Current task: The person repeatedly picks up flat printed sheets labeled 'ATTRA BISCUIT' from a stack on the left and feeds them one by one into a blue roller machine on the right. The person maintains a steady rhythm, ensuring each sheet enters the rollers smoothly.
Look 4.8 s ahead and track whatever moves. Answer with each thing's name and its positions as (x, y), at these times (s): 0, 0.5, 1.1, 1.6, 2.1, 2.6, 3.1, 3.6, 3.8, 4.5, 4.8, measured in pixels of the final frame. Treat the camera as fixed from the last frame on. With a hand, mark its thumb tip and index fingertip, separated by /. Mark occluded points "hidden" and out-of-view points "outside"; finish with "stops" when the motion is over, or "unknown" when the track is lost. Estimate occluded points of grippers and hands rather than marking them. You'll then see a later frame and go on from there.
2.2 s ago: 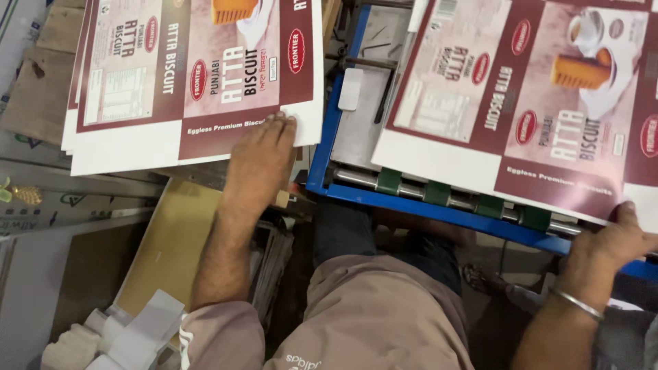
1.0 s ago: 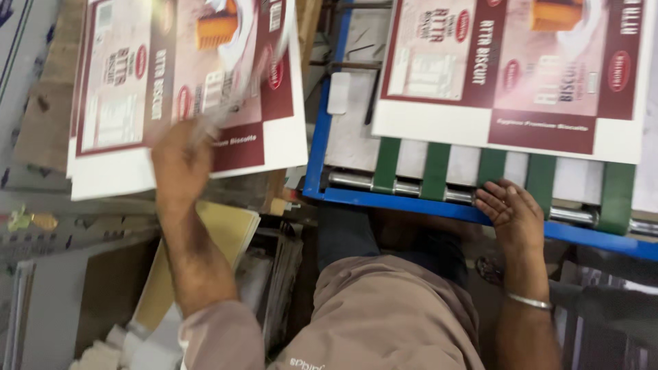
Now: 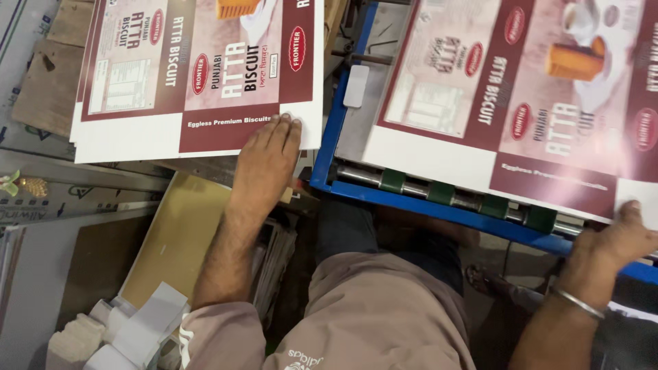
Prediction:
printed biscuit carton sheet: (537, 68) (527, 117) (551, 54) (584, 13) (584, 13) hidden hidden hidden hidden hidden hidden
printed biscuit carton sheet: (208, 21) (208, 21) (208, 21) (227, 26) (447, 65) (537, 122) (528, 83) (544, 22) (544, 22) hidden hidden
printed biscuit carton sheet: hidden hidden hidden (202, 19) (202, 19) (202, 19) (202, 19) (183, 12) (234, 17) (513, 55) (526, 112)
left hand: (292, 152)/(293, 123) (286, 162)/(288, 130) (282, 171)/(285, 134) (298, 161)/(300, 128) (328, 185)/(317, 151) (279, 151)/(283, 127) (275, 151)/(266, 122) (191, 107)/(191, 88) (316, 153)/(323, 122) (282, 143)/(273, 113) (283, 142)/(281, 124)
right hand: (628, 205)/(644, 202) (619, 258)/(643, 242) (588, 189)/(575, 181) (453, 192)/(444, 173) (568, 186)/(587, 173) (618, 257)/(636, 250) (618, 199)/(625, 202) (495, 184)/(484, 172) (442, 187)/(431, 166) (620, 183)/(645, 182) (623, 243)/(645, 235)

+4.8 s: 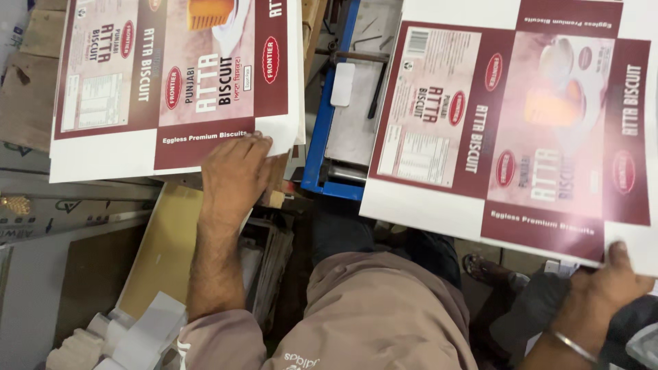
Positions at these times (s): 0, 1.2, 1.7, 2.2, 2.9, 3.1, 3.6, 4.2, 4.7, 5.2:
printed biscuit carton sheet: (516, 115) (541, 45) hidden hidden hidden hidden hidden hidden hidden hidden
printed biscuit carton sheet: (180, 29) (244, 64) (469, 44) (521, 104) (515, 83) (525, 60) (506, 47) hidden hidden hidden
printed biscuit carton sheet: hidden (170, 39) (170, 39) (170, 39) (170, 39) (170, 39) (298, 63) (518, 87) (512, 136) (526, 85)
left hand: (271, 157)/(269, 139) (338, 170)/(341, 135) (297, 177)/(279, 134) (260, 155)/(254, 125) (261, 154)/(254, 131) (256, 158)/(257, 127) (401, 215)/(403, 165) (290, 127)/(274, 100) (260, 149)/(260, 129) (264, 162)/(261, 144)
right hand: (616, 244)/(637, 236) (443, 201)/(434, 179) (592, 175)/(604, 161) (622, 241)/(628, 238) (595, 199)/(598, 190) (536, 202)/(528, 194) (427, 186)/(429, 161) (628, 211)/(616, 195) (610, 278)/(620, 266) (603, 200)/(609, 194)

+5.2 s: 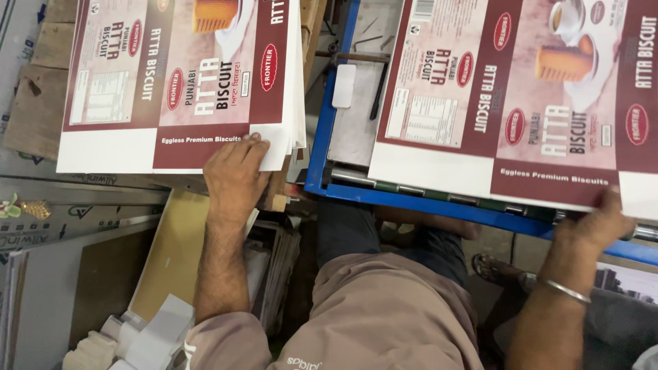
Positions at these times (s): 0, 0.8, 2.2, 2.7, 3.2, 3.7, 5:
printed biscuit carton sheet: (526, 72) (531, 9) hidden hidden hidden hidden hidden
printed biscuit carton sheet: (185, 29) (271, 40) (524, 70) (568, 32) (568, 32) (568, 32) hidden
printed biscuit carton sheet: hidden (111, 49) (111, 49) (173, 35) (212, 49) (439, 60) (569, 43)
printed biscuit carton sheet: hidden hidden hidden hidden (72, 62) (72, 62) (182, 34)
left hand: (268, 158)/(265, 140) (370, 193)/(369, 158) (260, 157)/(268, 136) (232, 160)/(228, 135) (304, 179)/(307, 144) (301, 177)/(281, 136) (219, 158)/(222, 128)
right hand: (609, 185)/(616, 178) (410, 183)/(403, 162) (622, 193)/(634, 190) (521, 191)/(513, 183) (418, 199)/(410, 175) (571, 175)/(596, 160) (515, 186)/(509, 177)

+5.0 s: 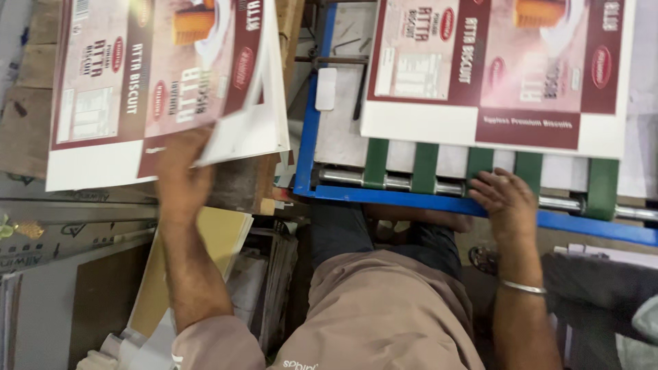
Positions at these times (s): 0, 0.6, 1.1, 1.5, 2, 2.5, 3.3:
printed biscuit carton sheet: (167, 41) (328, 32) (487, 59) (480, 83) (507, 34) outside outside
printed biscuit carton sheet: hidden (169, 28) (169, 28) (169, 28) (169, 28) (169, 28) (361, 35)
left hand: (210, 161)/(211, 131) (355, 199)/(345, 154) (244, 149)/(239, 123) (240, 150)/(241, 136) (259, 165)/(253, 137) (221, 173)/(214, 149) (346, 202)/(335, 162)
right hand: (502, 174)/(496, 165) (443, 156)/(453, 140) (607, 177)/(632, 166) (614, 219)/(627, 206) (583, 162)/(579, 154) outside (490, 155)/(501, 138)

